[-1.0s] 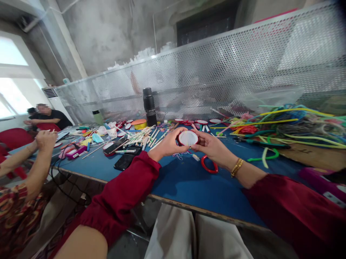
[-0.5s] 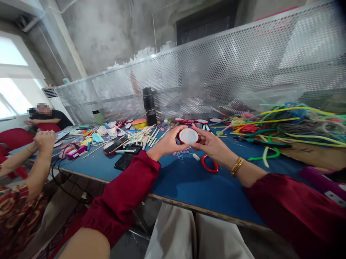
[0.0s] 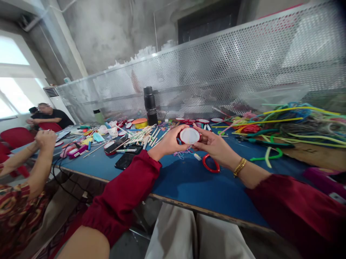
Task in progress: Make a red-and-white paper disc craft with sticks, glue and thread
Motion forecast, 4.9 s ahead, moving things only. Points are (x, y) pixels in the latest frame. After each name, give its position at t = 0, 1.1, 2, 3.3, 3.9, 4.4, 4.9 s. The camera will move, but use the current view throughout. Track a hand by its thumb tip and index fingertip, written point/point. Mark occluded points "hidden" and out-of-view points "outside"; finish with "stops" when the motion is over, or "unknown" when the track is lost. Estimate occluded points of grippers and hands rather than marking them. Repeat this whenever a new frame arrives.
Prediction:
white paper disc with red rim: (190, 136) (190, 142) (189, 144) (189, 145) (193, 140) (193, 142) (195, 144)
left hand: (190, 145)/(191, 128) (188, 135)/(191, 133) (189, 136)/(189, 137) (189, 136)/(190, 137) (195, 151)/(195, 130) (193, 150)/(197, 139) (194, 143)/(192, 151)
right hand: (192, 144)/(191, 126) (193, 141)/(192, 143) (193, 142)/(195, 147) (192, 144)/(192, 146) (195, 140)/(195, 135) (196, 143)/(192, 137) unknown

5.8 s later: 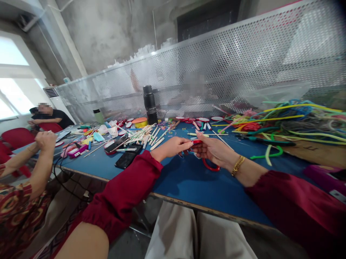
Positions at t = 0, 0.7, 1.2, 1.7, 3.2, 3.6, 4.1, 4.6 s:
left hand: (194, 143)/(193, 150) (196, 151)/(197, 130) (193, 138)/(193, 136) (191, 136)/(192, 135) (190, 138)/(188, 139) (191, 138)/(189, 138) (190, 137)/(189, 137) (192, 143)/(192, 138)
right hand: (195, 134)/(195, 142) (194, 136)/(199, 136) (191, 140)/(197, 141) (193, 139)/(196, 142) (193, 140)/(198, 144) (193, 140)/(197, 144) (193, 138)/(198, 143) (197, 133)/(201, 138)

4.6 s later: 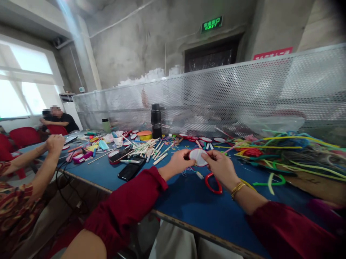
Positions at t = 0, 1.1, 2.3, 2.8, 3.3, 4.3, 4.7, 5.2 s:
left hand: (195, 162)/(195, 157) (200, 164)/(200, 151) (200, 165)/(202, 156) (200, 166)/(202, 157) (201, 168)/(201, 154) (194, 154)/(191, 155) (194, 155)/(191, 156) (197, 156)/(196, 150)

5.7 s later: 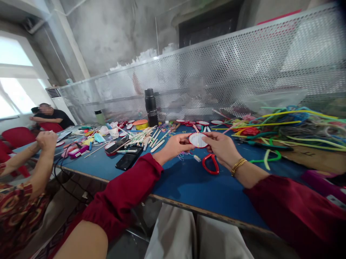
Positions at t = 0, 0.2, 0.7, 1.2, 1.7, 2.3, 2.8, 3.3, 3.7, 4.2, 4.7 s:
white paper disc with red rim: (198, 140) (199, 139) (198, 139) (189, 139) (190, 137) stops
left hand: (197, 148)/(197, 136) (198, 148)/(197, 135) (196, 144)/(194, 135) (186, 135)/(186, 136) (184, 133)/(185, 134) (187, 136)/(186, 137) (185, 135)/(183, 137) stops
right hand: (200, 137)/(200, 135) (200, 137)/(200, 134) (201, 136)/(199, 133) (195, 140)/(196, 138) (196, 140)/(200, 140) (195, 139)/(198, 136) (191, 144)/(191, 132) (191, 144)/(190, 132) (190, 144)/(190, 131) (191, 144)/(190, 134) (191, 144)/(189, 134)

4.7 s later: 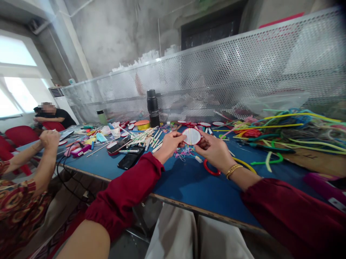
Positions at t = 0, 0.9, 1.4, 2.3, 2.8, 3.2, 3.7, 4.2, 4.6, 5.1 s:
white paper disc with red rim: (191, 136) (191, 136) (198, 142) (199, 145) (193, 136) (193, 136) (192, 136) (193, 137) (193, 136) (197, 141)
left hand: (188, 136)/(184, 138) (188, 135)/(184, 138) (194, 141)/(189, 145) (194, 143)/(190, 146) (191, 136)/(186, 139) (188, 136)/(185, 138) (188, 137)/(185, 138) (189, 137)/(185, 139) (189, 137)/(185, 139) (192, 141)/(190, 145)
right hand: (193, 145)/(191, 135) (195, 144)/(193, 132) (202, 134)/(201, 136) (201, 136)/(199, 136) (196, 142)/(196, 128) (195, 144)/(195, 127) (193, 146)/(195, 128) (194, 144)/(195, 129) (194, 145)/(194, 129) (201, 136)/(199, 133)

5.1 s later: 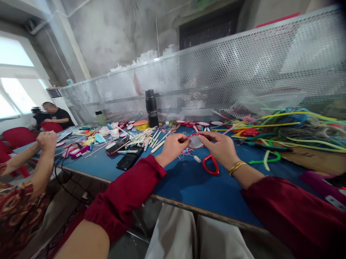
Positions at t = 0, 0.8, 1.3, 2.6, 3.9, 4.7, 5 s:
white paper disc with red rim: (196, 141) (197, 143) (197, 145) (202, 148) stops
left hand: (190, 141)/(188, 144) (191, 142)/(188, 146) (192, 144)/(189, 147) (200, 145)/(192, 148) stops
right hand: (199, 136)/(197, 133) (199, 136)/(195, 135) (198, 139)/(194, 136) (202, 132)/(199, 138) (203, 130)/(203, 138) stops

